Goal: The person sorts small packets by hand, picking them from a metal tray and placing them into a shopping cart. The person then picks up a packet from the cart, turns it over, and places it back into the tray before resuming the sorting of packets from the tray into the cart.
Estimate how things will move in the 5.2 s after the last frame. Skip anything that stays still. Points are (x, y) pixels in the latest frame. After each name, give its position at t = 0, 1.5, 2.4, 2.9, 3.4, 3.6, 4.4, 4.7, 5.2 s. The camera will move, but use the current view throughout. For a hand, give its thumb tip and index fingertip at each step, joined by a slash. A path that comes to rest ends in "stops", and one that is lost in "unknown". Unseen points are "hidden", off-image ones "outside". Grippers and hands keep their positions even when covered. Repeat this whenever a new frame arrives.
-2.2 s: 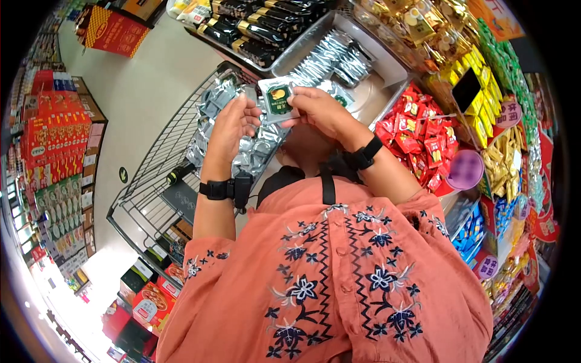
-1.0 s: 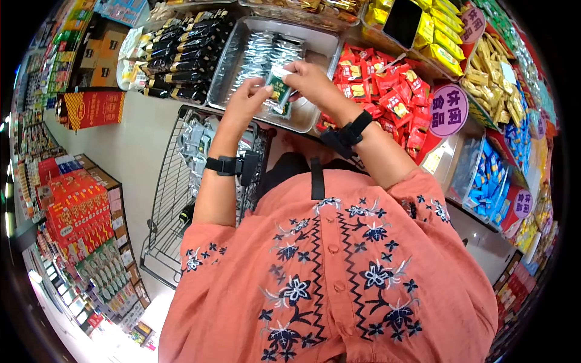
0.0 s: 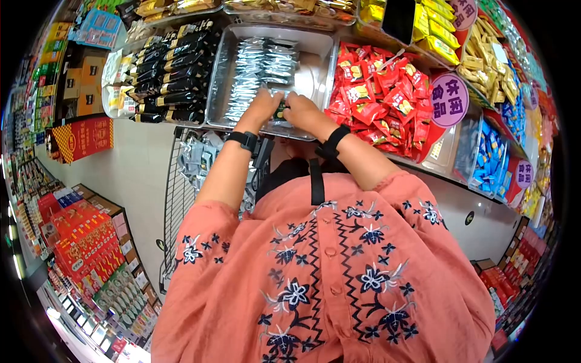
left hand: (282, 93)/(271, 95) (303, 86)/(286, 86) (289, 89)/(279, 84) (286, 89)/(279, 77) (282, 117)/(272, 114) (288, 123)/(278, 120) (286, 114)/(271, 117) stops
right hand: (287, 111)/(289, 101) (284, 103)/(292, 104) (282, 103)/(279, 104) (281, 102)/(277, 99) (286, 105)/(285, 105) (284, 105)/(282, 106) (277, 81)/(282, 76) (284, 82)/(289, 78) (290, 74)/(304, 67)

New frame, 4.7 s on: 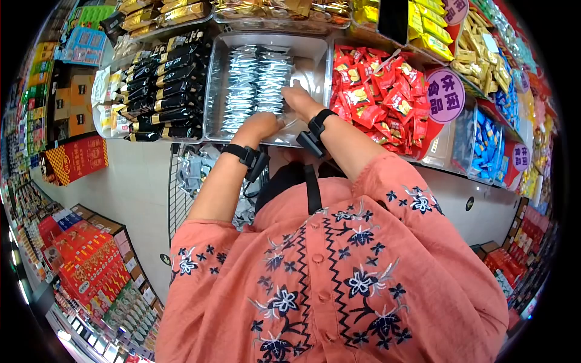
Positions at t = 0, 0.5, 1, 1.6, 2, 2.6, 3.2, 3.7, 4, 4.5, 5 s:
silver packet with green label: hidden hidden hidden hidden hidden hidden hidden hidden hidden (232, 192) (211, 205)
left hand: (285, 121)/(271, 126) (283, 123)/(271, 128) (282, 123)/(272, 128) (285, 123)/(276, 128) (285, 121)/(275, 126) (284, 126)/(274, 127) (217, 207)/(215, 205) (236, 198)/(234, 197) (248, 190)/(242, 186) (224, 197)/(228, 196) (198, 211)/(210, 207)
right hand: (279, 89)/(284, 84) (286, 81)/(299, 72) (276, 70)/(280, 63) (275, 88)/(276, 93) (272, 88)/(273, 91) (284, 90)/(284, 90) (250, 178)/(246, 179) (247, 184)/(252, 186) (244, 179)/(248, 180) (235, 185)/(236, 183) (223, 210)/(211, 203)

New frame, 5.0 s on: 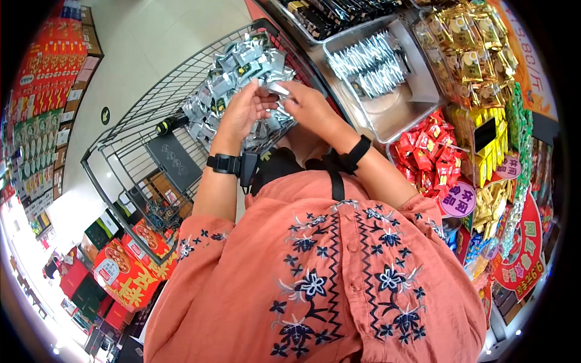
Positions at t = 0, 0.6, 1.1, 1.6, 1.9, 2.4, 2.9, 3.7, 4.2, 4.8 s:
silver packet with green label: (275, 89) (302, 89) (304, 73) (305, 79) (306, 81) (314, 83) (310, 88) (365, 62) (376, 74) (376, 74)
silver packet with green label: hidden hidden hidden hidden hidden hidden (266, 107) (274, 89) (282, 92) (293, 94)
left hand: (254, 81)/(267, 90) (278, 75)/(287, 79) (290, 84)/(288, 84) (277, 90)/(277, 92) (270, 108)/(267, 110) (266, 116)/(264, 115) (257, 98)/(260, 97) (258, 92)/(261, 91) (272, 81)/(271, 88) (277, 85)/(273, 96)
right hand: (284, 105)/(278, 87) (311, 84)/(298, 88) (317, 69)/(310, 67) (314, 74)/(305, 71) (314, 77)/(307, 75) (323, 78)/(315, 75) (318, 83)/(315, 68) (373, 62)/(371, 49) (389, 68)/(392, 60) (306, 85)/(302, 88)

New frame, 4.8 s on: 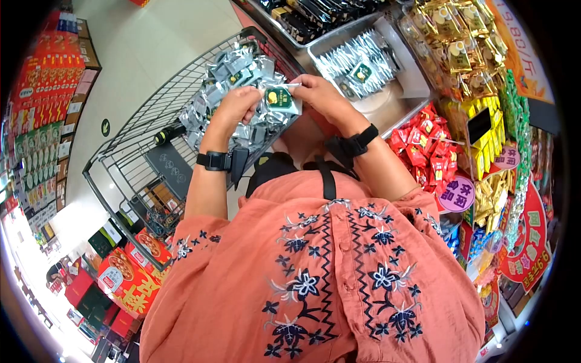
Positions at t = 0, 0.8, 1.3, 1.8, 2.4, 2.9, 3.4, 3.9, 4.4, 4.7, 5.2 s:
silver packet with green label: (280, 99) (305, 78) (370, 72) stops
silver packet with green label: hidden hidden hidden hidden hidden hidden (268, 85) (283, 83) (308, 100) (326, 105) (328, 94)
left hand: (262, 91)/(260, 101) (288, 77)/(292, 79) (258, 88)/(264, 93) (250, 99)/(253, 104) (250, 121)/(246, 122) (257, 133)/(249, 131) (255, 96)/(257, 82) (259, 95)/(267, 90) (290, 111)/(286, 110) (311, 119)/(305, 114) (326, 112)/(321, 113)
right hand: (290, 89)/(287, 92) (325, 71)/(321, 76) (385, 70)/(383, 74) (389, 70)/(386, 69) (322, 79)/(315, 80) (303, 87)/(299, 90) (285, 66)/(274, 80) (298, 73)/(290, 70) (329, 90)/(320, 88) (343, 93)/(335, 91) (349, 94)/(339, 85)

